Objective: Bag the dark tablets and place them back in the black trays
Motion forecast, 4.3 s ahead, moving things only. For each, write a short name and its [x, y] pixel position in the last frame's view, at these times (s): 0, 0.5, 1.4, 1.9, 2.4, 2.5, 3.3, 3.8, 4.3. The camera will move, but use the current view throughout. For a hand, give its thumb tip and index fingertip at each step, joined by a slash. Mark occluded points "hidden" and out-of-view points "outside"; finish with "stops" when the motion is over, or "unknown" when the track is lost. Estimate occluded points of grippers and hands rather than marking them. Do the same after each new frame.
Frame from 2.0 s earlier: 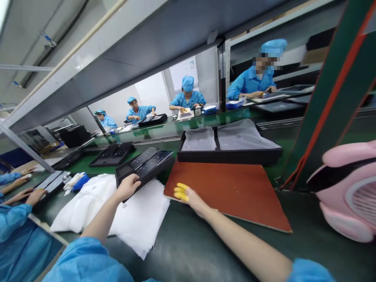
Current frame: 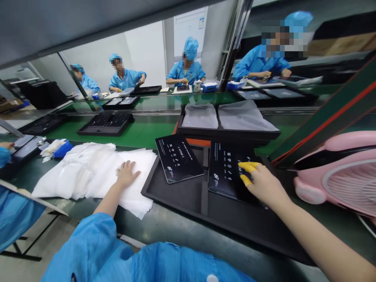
dark tablet: [232, 172] [232, 172] [236, 175] [255, 170] [318, 145] [279, 151] [212, 193] [192, 170] [231, 160]
translucent white bag: [126, 180] [126, 180] [123, 178] [123, 174] [151, 169] [158, 181] [160, 173] [191, 169] [229, 163]
left hand: [138, 172]/[134, 164] [118, 159]/[114, 150] [147, 163]/[147, 166] [142, 160]/[142, 164] [155, 153]/[154, 157] [173, 164]/[172, 169] [206, 185]/[206, 177] [288, 194]/[282, 184] [254, 156]/[238, 150]
right hand: [243, 175]/[238, 165] [236, 174]/[230, 169] [224, 142]/[226, 140] [237, 137]/[246, 134] outside outside [271, 206]/[264, 202] [257, 189]/[251, 194] outside/[320, 170]

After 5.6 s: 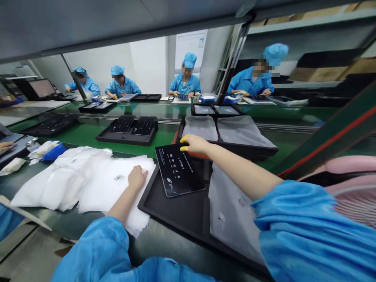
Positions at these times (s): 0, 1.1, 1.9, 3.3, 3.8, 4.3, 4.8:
dark tablet: [179, 169] hidden [222, 182] [197, 192] [182, 179] [193, 168] [189, 176]
translucent white bag: [117, 186] [124, 184] [150, 184] [154, 181] [185, 181] [193, 171] [189, 177]
left hand: [145, 169]/[141, 169] [147, 167]/[148, 171] [174, 184]/[171, 188] [185, 192]/[181, 197] [239, 205]/[236, 210] [185, 155]/[178, 152] [178, 164]/[173, 162]

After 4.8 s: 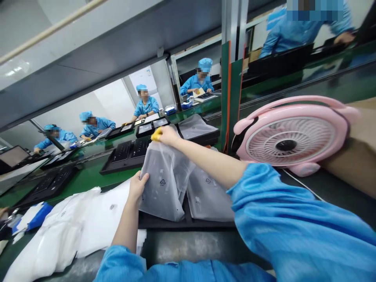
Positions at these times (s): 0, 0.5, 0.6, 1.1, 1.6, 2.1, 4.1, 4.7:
black tray: [187, 196] [187, 192] [186, 195] [169, 153] [182, 131] stops
black tray: [125, 156] [125, 156] [125, 156] [125, 156] [125, 156] [133, 143] [186, 190] [190, 192]
dark tablet: [210, 192] [210, 192] [212, 188] [193, 147] [196, 124] stops
dark tablet: [164, 180] [161, 193] [161, 194] [146, 156] [168, 133] stops
dark tablet: [140, 148] [140, 148] [140, 148] [140, 148] [140, 148] [140, 146] [204, 170] [205, 170]
dark tablet: [122, 152] [122, 152] [122, 152] [122, 152] [122, 152] [124, 150] [160, 178] [163, 176]
translucent white bag: [210, 192] [210, 192] [212, 188] [193, 147] [196, 124] stops
translucent white bag: [164, 180] [161, 193] [161, 194] [146, 156] [168, 133] stops
left hand: [149, 174]/[148, 174] [141, 194]/[136, 188] [139, 204]/[136, 202] [128, 164]/[126, 167] [157, 141]/[155, 141] [152, 155]/[150, 156] [136, 205]/[132, 208] [159, 153]/[155, 155]
right hand: [153, 138]/[155, 137] [221, 182]/[222, 174] [245, 198]/[248, 191] [216, 158]/[219, 152] [216, 121]/[220, 118] [177, 156]/[173, 156] unknown

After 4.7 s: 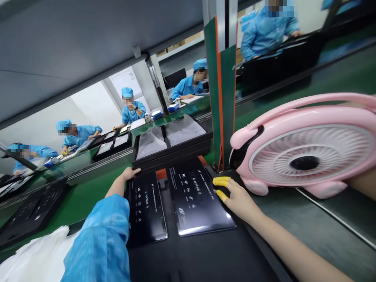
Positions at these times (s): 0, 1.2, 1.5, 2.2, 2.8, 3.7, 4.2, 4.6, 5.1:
dark tablet: [199, 197] [199, 197] [199, 197] [199, 197] [204, 191] [232, 178] [215, 209] [186, 234] [171, 232]
translucent white bag: [76, 279] [76, 279] [76, 279] [76, 279] [78, 275] [135, 280] [139, 270] [129, 268] [113, 265]
left hand: [142, 170]/[139, 173] [131, 169]/[128, 163] [98, 245]/[100, 240] [111, 249]/[110, 254] [109, 232]/[111, 236] [166, 271]/[168, 277] [171, 253]/[163, 248] unknown
right hand: [219, 190]/[213, 184] [220, 191]/[214, 183] [222, 190]/[215, 183] [211, 181]/[207, 176] [180, 165]/[184, 161] [274, 181]/[274, 174] [257, 239]/[257, 225] [228, 278]/[228, 261] [206, 256]/[209, 250]

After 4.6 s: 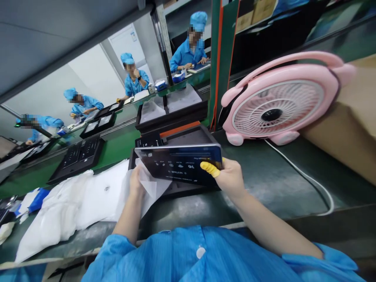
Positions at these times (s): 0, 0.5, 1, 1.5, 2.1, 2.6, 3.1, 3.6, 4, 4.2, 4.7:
dark tablet: [179, 164] [170, 167] [161, 158] [178, 136] [199, 146] [203, 160] stops
dark tablet: [148, 142] [148, 142] [148, 142] [148, 142] [148, 142] [148, 142] [145, 159] [129, 158] [116, 157] [144, 130] [163, 148]
translucent white bag: [141, 187] [133, 180] [160, 158] [178, 139] [199, 146] [203, 160] stops
translucent white bag: [105, 193] [105, 193] [105, 193] [105, 193] [105, 193] [105, 193] [102, 198] [101, 198] [105, 188] [121, 188] [131, 186]
right hand: [199, 165]/[202, 165] [189, 163]/[193, 165] unknown

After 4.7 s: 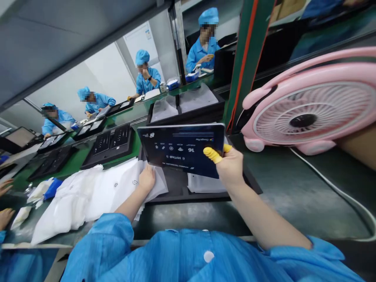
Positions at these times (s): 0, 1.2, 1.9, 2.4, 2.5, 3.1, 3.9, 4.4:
black tray: [191, 176] [191, 176] [191, 176] [191, 176] [191, 176] [187, 170] [174, 93] [183, 105]
dark tablet: [209, 180] [209, 180] [209, 180] [209, 180] [209, 180] [210, 159] [184, 77] [189, 94]
dark tablet: [182, 149] [169, 159] [154, 158] [156, 162] [158, 165] [160, 172] [150, 96] [161, 106]
translucent white bag: [209, 180] [209, 180] [209, 180] [209, 180] [209, 180] [210, 159] [184, 77] [189, 94]
translucent white bag: [140, 184] [135, 151] [151, 162] [155, 163] [157, 166] [158, 173] [147, 95] [158, 105]
left hand: [153, 170]/[154, 170] [155, 156]/[153, 163] [145, 150]/[139, 149] [141, 153]/[142, 155] [145, 156]/[145, 158] [141, 189]/[141, 190] [141, 116]/[140, 117] [148, 117]/[149, 120]
right hand: [203, 149]/[205, 147] [185, 158]/[186, 156] [166, 151]/[170, 151] [177, 110]/[176, 104] [180, 112]/[178, 106] [205, 191]/[199, 198] [183, 100]/[183, 100] [180, 117]/[184, 126]

